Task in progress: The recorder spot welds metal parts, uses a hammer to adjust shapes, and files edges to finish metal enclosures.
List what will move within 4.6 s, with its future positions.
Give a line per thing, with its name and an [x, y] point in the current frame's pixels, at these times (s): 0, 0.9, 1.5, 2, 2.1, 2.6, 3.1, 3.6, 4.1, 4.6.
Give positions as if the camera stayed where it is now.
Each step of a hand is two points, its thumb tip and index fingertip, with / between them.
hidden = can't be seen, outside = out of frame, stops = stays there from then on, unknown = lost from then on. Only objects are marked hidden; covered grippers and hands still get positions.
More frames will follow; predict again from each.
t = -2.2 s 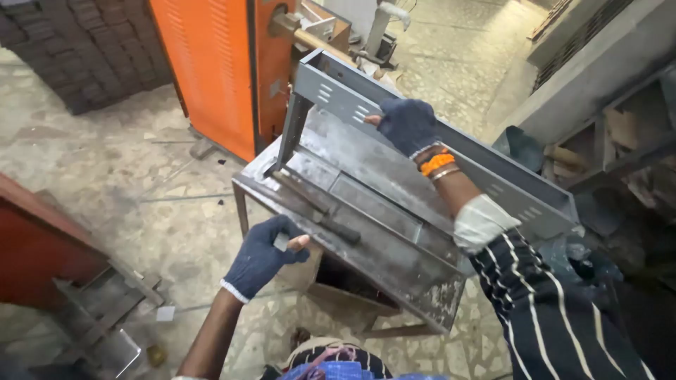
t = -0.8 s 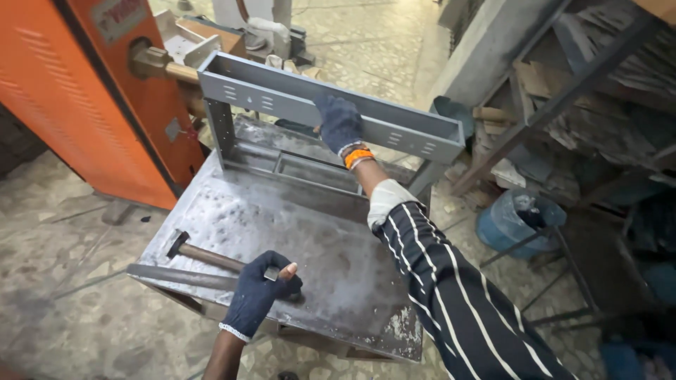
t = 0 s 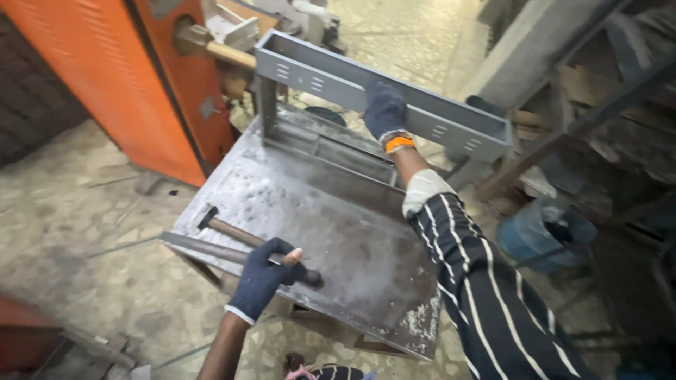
grey metal enclosure frame with vent slots: [370, 121] [207, 358] stops
small flat metal strips: [277, 259] [190, 338] hidden hidden hidden hidden hidden hidden hidden outside
left hand: [298, 252]/[296, 261] [209, 331]/[222, 334] outside outside outside outside outside outside outside outside
right hand: [360, 111]/[366, 91] [204, 333]/[183, 330] outside outside outside outside outside outside outside outside

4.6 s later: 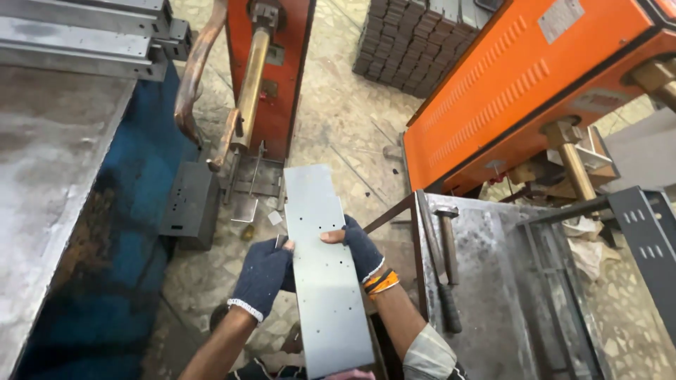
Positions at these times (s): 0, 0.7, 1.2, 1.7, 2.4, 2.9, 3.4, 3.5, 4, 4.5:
grey metal enclosure frame with vent slots: [322, 264] [242, 238] [219, 206] [177, 189] [208, 197] [210, 200] [174, 190] [170, 188] [169, 191] [179, 194]
small flat metal strips: [280, 242] [197, 240] [219, 226] [210, 199] [200, 168] [204, 169] [177, 169] [164, 174] [172, 182] [174, 143]
left hand: [289, 245]/[296, 254] [208, 238]/[227, 237] [232, 228]/[252, 222] [192, 170]/[177, 135] [216, 187]/[213, 153] [221, 184]/[216, 148] [197, 181]/[188, 159] [179, 188]/[188, 175] [175, 189]/[183, 187] [166, 152]/[172, 134]
right hand: [326, 238]/[311, 223] [244, 198]/[231, 198] [253, 194]/[288, 163] [208, 214]/[242, 152] [209, 199]/[241, 150] [208, 197]/[242, 149] [206, 201]/[242, 150] stops

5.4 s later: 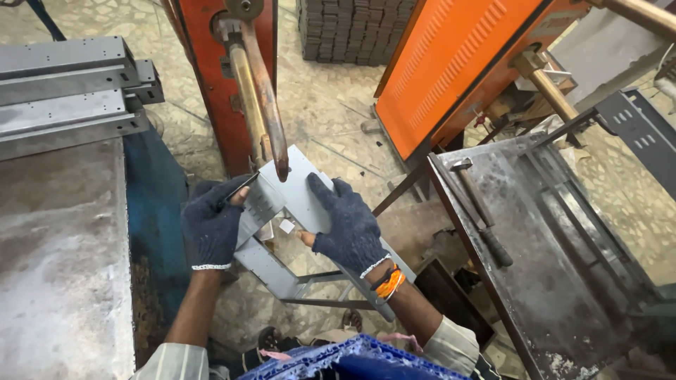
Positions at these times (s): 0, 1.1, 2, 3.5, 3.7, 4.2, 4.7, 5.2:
grey metal enclosure frame with vent slots: [315, 232] [315, 230] [317, 230] [330, 236] [329, 238] [342, 235] stops
left hand: [244, 191]/[238, 178] [239, 190]/[237, 178] [261, 172]/[261, 159] [306, 197]/[266, 165] [304, 198]/[270, 167] [305, 193]/[274, 170] [292, 194]/[271, 171] [307, 187]/[273, 170]
right hand: [302, 237]/[314, 175] [304, 238]/[315, 176] [305, 239]/[318, 176] [314, 239]/[321, 173] [308, 241]/[322, 167] [312, 231]/[321, 170] [316, 231]/[321, 170] [317, 237]/[320, 172]

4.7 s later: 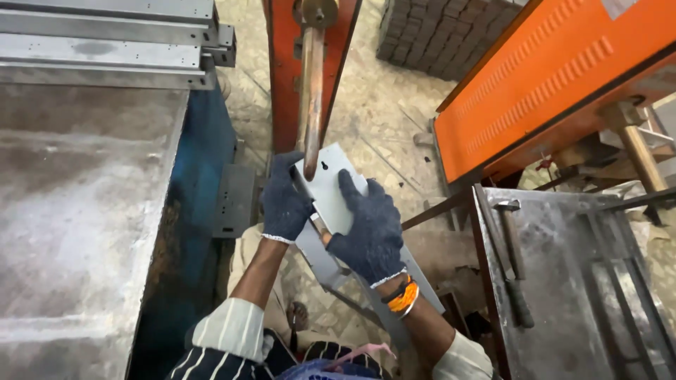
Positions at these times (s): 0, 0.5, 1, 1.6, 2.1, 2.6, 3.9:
left hand: [313, 191]/[299, 162] [329, 188]/[301, 162] [310, 196]/[302, 167] [316, 192]/[301, 164] [319, 193]/[300, 165] [322, 191]/[303, 166] [313, 183]/[297, 157]
right hand: [323, 235]/[346, 175] [323, 241]/[345, 177] [317, 232]/[344, 163] [320, 230]/[337, 165] [321, 232]/[333, 166] [321, 230]/[338, 168] [313, 218]/[334, 159]

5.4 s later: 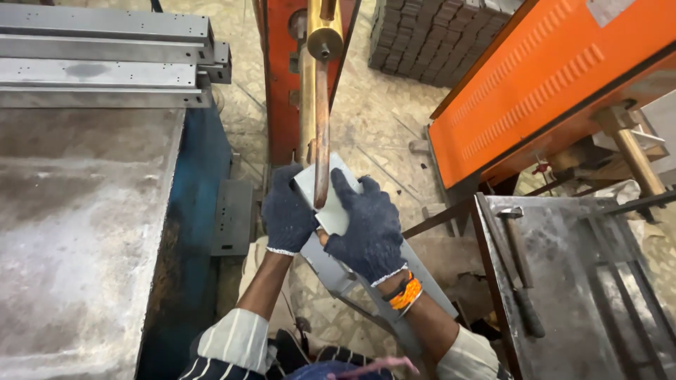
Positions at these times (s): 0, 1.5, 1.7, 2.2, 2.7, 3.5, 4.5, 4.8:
grey metal enclosure frame with vent slots: [357, 251] [366, 237] [363, 240] [360, 244] [360, 245] [387, 228] [389, 227] [378, 240]
left hand: [321, 195]/[296, 171] [326, 199]/[300, 178] [318, 192]/[293, 169] [331, 203]/[301, 165] [327, 201]/[301, 169] [345, 221]/[307, 185] [348, 220]/[309, 185] [343, 221]/[308, 180]
right hand: [323, 236]/[337, 170] [332, 237]/[332, 175] [328, 234]/[334, 169] [327, 235]/[337, 169] [326, 236]/[339, 170] [351, 236]/[342, 178] [354, 233]/[341, 180] [338, 232]/[349, 179]

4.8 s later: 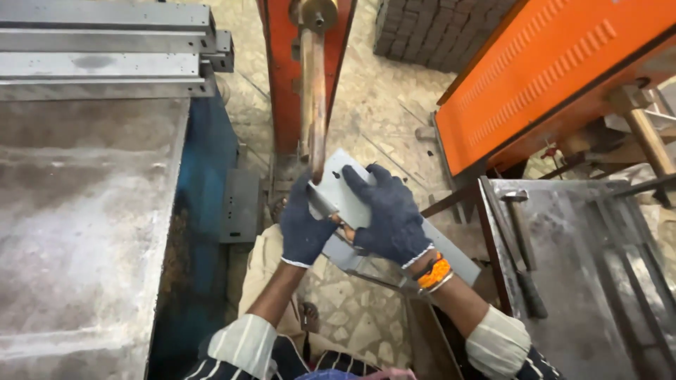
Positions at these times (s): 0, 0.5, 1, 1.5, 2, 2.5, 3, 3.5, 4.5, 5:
grey metal enclosure frame with vent slots: [378, 232] [371, 251] [382, 248] [362, 263] [351, 274] [374, 308] [393, 329] [369, 297] [317, 279] [336, 288]
small flat metal strips: hidden hidden hidden hidden hidden [310, 212] [276, 218] [301, 219] [213, 214] [245, 216]
left hand: [344, 214]/[308, 173] [338, 220]/[313, 174] [338, 219]/[315, 175] [329, 219]/[315, 170] [310, 187]/[321, 170] [299, 246]/[306, 226] [270, 236]/[274, 240] [288, 240]/[289, 240] [185, 265]/[189, 241] [226, 238]/[234, 238]
right hand: [338, 225]/[348, 171] [335, 235]/[348, 176] [343, 240]/[347, 175] [337, 241]/[351, 177] [330, 245]/[356, 183] [333, 293]/[359, 223] [389, 351]/[461, 259] [507, 353]/[545, 251] [372, 288]/[387, 295] [394, 290]/[407, 285]

